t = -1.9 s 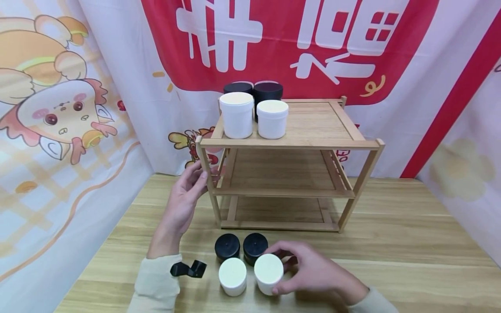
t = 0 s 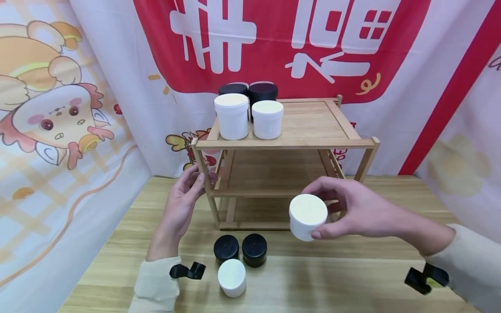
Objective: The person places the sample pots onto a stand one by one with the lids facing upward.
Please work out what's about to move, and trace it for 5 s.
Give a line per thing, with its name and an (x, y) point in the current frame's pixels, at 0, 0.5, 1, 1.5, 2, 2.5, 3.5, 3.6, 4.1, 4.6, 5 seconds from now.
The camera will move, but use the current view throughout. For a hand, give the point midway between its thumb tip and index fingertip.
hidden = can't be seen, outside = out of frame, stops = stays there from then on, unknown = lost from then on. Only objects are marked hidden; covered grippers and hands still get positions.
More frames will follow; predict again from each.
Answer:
small white lidded pot: (308, 217) (312, 188) (314, 159) (309, 130) (303, 110) (294, 103) (286, 95) stops
right hand: (303, 213) (308, 185) (312, 155) (305, 123) (297, 104) (288, 98) (285, 93) (286, 93) (287, 93) (303, 87) (318, 98)

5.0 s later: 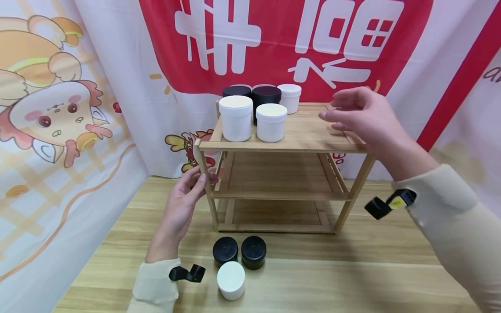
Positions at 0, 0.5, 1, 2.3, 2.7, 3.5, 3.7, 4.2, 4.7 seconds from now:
right hand: (323, 102) (336, 128) (320, 178) (271, 221) (266, 223) (257, 234) (255, 238) (251, 246) (251, 246)

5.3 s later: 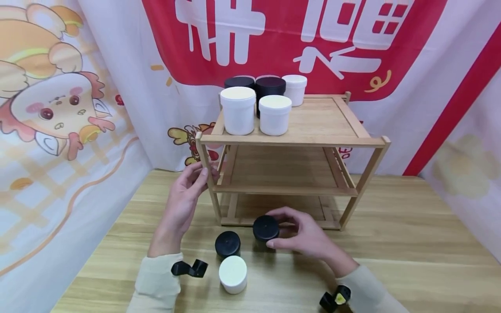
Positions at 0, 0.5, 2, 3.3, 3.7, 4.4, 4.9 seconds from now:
small black lidded pot: (266, 232) (273, 226) (287, 203) (313, 160) (325, 143) (318, 116) (305, 110)
right hand: (263, 229) (271, 222) (285, 197) (314, 152) (328, 134) (317, 103) (302, 101)

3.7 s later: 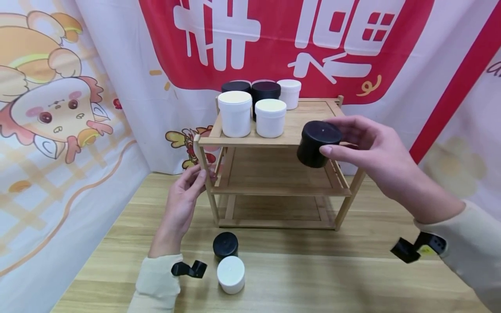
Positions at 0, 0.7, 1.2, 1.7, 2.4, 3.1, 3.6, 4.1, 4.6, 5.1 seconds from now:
small black lidded pot: (318, 143) (311, 119) (299, 113) (295, 109) stops
right hand: (321, 135) (311, 106) (297, 104) (295, 100) (293, 101) (293, 100) (299, 93) (313, 91) (330, 101) (321, 139)

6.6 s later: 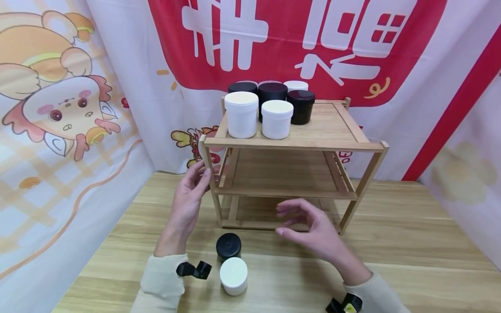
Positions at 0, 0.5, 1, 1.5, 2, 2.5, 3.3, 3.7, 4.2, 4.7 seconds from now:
small white lidded pot: (234, 276) (234, 276) (234, 276) (234, 276) (234, 276) (234, 276) (234, 274) (234, 275) (239, 271) (263, 235)
right hand: (275, 219) (265, 238) (255, 250) (242, 266) (237, 272) (235, 274) (232, 274) (232, 275) (237, 271) (261, 235)

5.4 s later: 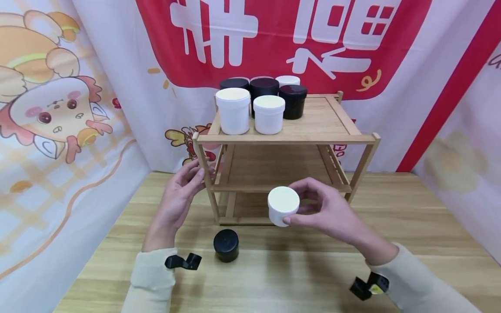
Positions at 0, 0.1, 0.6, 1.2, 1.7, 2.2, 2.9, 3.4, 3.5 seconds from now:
small white lidded pot: (283, 206) (285, 203) (294, 197) (305, 171) (302, 151) (306, 130) (305, 115) (300, 114) (300, 114)
right hand: (282, 204) (284, 201) (294, 192) (305, 167) (303, 144) (307, 124) (304, 107) (299, 108) (299, 108)

